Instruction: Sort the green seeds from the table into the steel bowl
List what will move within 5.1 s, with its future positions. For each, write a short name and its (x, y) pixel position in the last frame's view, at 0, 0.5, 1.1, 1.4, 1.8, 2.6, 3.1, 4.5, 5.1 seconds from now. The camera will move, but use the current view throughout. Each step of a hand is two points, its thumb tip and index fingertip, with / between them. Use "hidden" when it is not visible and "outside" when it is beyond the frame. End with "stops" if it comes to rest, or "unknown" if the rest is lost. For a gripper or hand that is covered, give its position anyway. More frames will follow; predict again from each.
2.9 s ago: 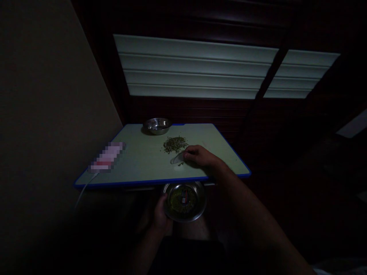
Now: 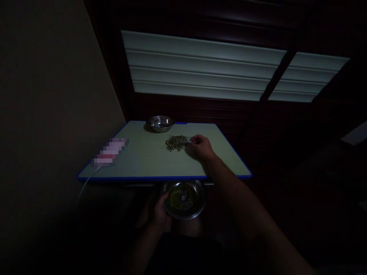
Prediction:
clear plastic scraper: (187, 141) (185, 146) (183, 147) (184, 144) (183, 145) (183, 150) (183, 149) (186, 145) (184, 146)
right hand: (192, 144)/(192, 142) (190, 147)/(188, 146) (189, 147)/(190, 149) (189, 146)/(189, 147) (188, 146)/(189, 148) (188, 149)/(188, 150) (187, 148)/(188, 149) stops

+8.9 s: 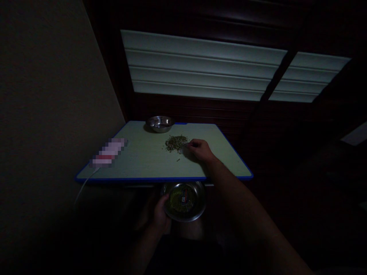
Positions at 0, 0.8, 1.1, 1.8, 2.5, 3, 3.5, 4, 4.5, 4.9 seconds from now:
steel bowl with sticker: (185, 201) (185, 201) (185, 201) (184, 201) (185, 201) (184, 201) (185, 201) (181, 197) stops
clear plastic scraper: (183, 149) (183, 147) (182, 148) (182, 150) (180, 152) (179, 153) (179, 152) (180, 156) (173, 167) (171, 170)
small cluster of green seeds: (178, 160) (178, 160) (178, 160) (178, 160) (178, 160) (178, 160) (178, 160) (179, 161) (173, 173) (171, 178)
left hand: (168, 193)/(172, 189) (169, 193)/(172, 188) (169, 193)/(172, 189) (168, 193)/(171, 188) (168, 193)/(172, 189) (169, 193)/(172, 190) (169, 193)/(171, 190) (162, 192)/(167, 188) (161, 192)/(164, 184) (161, 191)/(164, 186)
right hand: (188, 147)/(188, 148) (187, 147)/(187, 149) (186, 148)/(187, 149) (186, 149)/(186, 150) (185, 150)/(185, 151) (183, 153)/(184, 153) (186, 154)/(185, 150) (185, 159)/(187, 156) (178, 169)/(179, 166) (177, 172)/(178, 169)

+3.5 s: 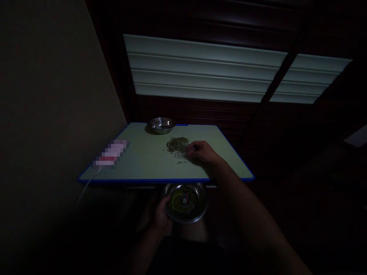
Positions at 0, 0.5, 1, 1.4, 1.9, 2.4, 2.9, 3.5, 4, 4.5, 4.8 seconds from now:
steel bowl with sticker: (186, 202) (182, 199) (180, 197) (180, 197) (180, 198) (185, 202) stops
clear plastic scraper: (181, 154) (181, 157) (174, 168) (172, 172) (171, 173) (190, 142) (190, 141) (188, 144) (187, 147) stops
small cluster of green seeds: (181, 162) (180, 163) (174, 175) (173, 180) hidden hidden hidden hidden hidden hidden hidden
left hand: (170, 194)/(173, 191) (163, 193)/(168, 189) (162, 193)/(165, 185) (162, 192)/(165, 187) (162, 193)/(166, 187) (168, 194)/(171, 191) stops
right hand: (187, 155)/(187, 151) (186, 160)/(188, 157) (180, 170)/(181, 167) (178, 173)/(179, 170) (178, 175)/(179, 171) (193, 136)/(196, 136) (194, 144)/(193, 142) (193, 146)/(192, 146) (191, 148)/(193, 148) stops

